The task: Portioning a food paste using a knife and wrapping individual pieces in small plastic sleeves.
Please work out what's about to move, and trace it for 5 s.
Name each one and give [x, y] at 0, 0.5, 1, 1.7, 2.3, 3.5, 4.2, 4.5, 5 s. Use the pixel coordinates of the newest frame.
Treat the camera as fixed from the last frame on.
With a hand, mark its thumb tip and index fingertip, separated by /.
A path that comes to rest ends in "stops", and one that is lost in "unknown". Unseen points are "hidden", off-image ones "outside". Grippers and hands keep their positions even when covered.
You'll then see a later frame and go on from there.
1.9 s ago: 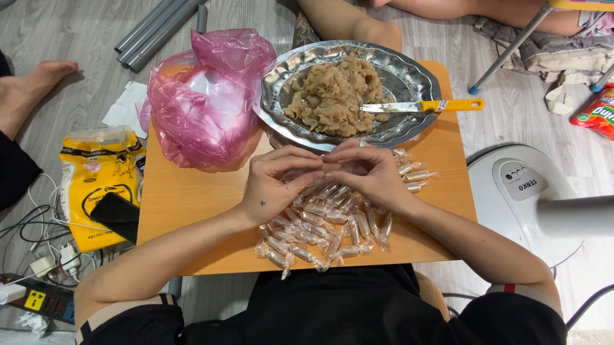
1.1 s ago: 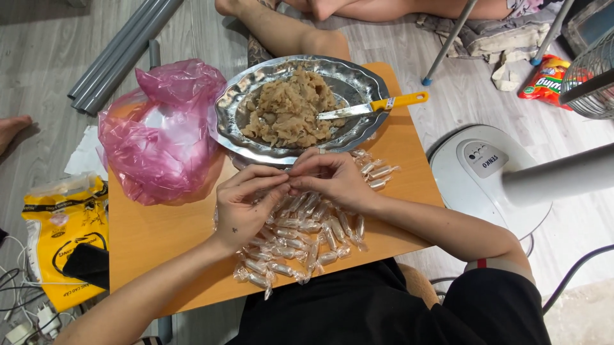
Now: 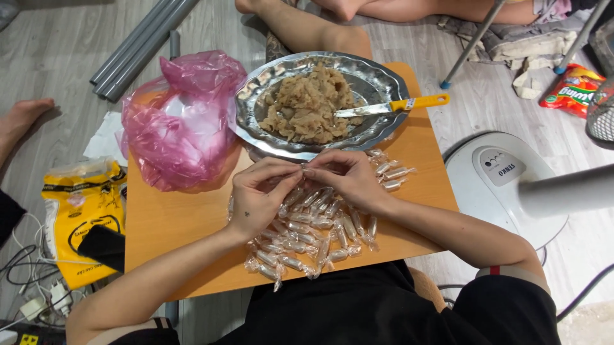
left hand: [302, 176]/[301, 166] [301, 179]/[302, 168] [301, 180]/[302, 170] [305, 183]/[304, 172] [304, 179]/[305, 175] [291, 174]/[294, 169] [288, 174]/[296, 166] [293, 177]/[297, 166] [293, 172]/[295, 162]
right hand: [310, 174]/[309, 167] [313, 174]/[312, 165] [311, 175]/[308, 169] [314, 177]/[311, 169] [313, 178]/[312, 172] [323, 166]/[321, 159] [316, 175]/[314, 160] [316, 171]/[316, 163] [313, 182]/[312, 159]

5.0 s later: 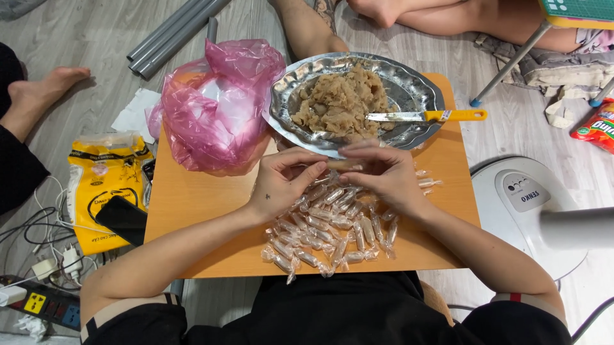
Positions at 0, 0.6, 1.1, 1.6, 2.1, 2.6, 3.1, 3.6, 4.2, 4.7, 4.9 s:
right hand: [341, 178]/[343, 154] [349, 169]/[350, 159] [343, 178]/[343, 160] [346, 167]/[346, 160] [351, 169]/[352, 166] [349, 172]/[348, 162] [344, 170]/[342, 166] [344, 165]/[342, 163] [340, 169]/[338, 164] [341, 165]/[338, 164] [344, 163]/[339, 167]

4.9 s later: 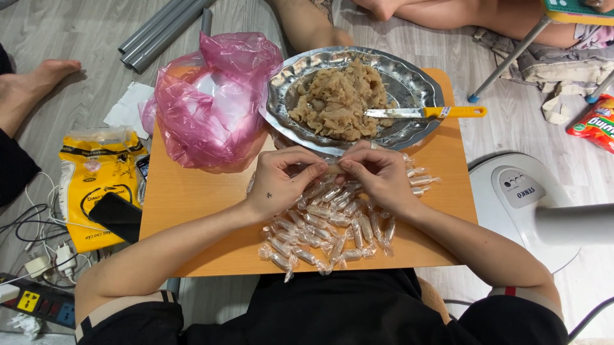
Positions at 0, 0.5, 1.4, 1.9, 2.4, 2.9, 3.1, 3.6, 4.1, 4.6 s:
right hand: [343, 161]/[339, 166] [350, 158]/[342, 167] [355, 154]/[349, 175] [341, 173]/[339, 160] [350, 159]/[350, 168] [346, 171]/[345, 166] [350, 159]/[346, 159] [342, 174]/[343, 168] [348, 161]/[348, 166] [343, 165]/[346, 152]

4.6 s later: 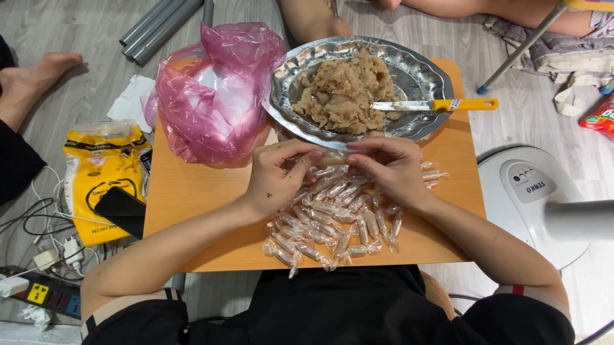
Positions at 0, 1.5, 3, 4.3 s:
left hand: [319, 151]/[326, 152] [327, 162]/[330, 154] [316, 156]/[319, 148] [314, 154]/[314, 141]
right hand: [343, 159]/[346, 146] [341, 161]/[341, 153] [350, 163]/[350, 143] [355, 153]/[358, 143]

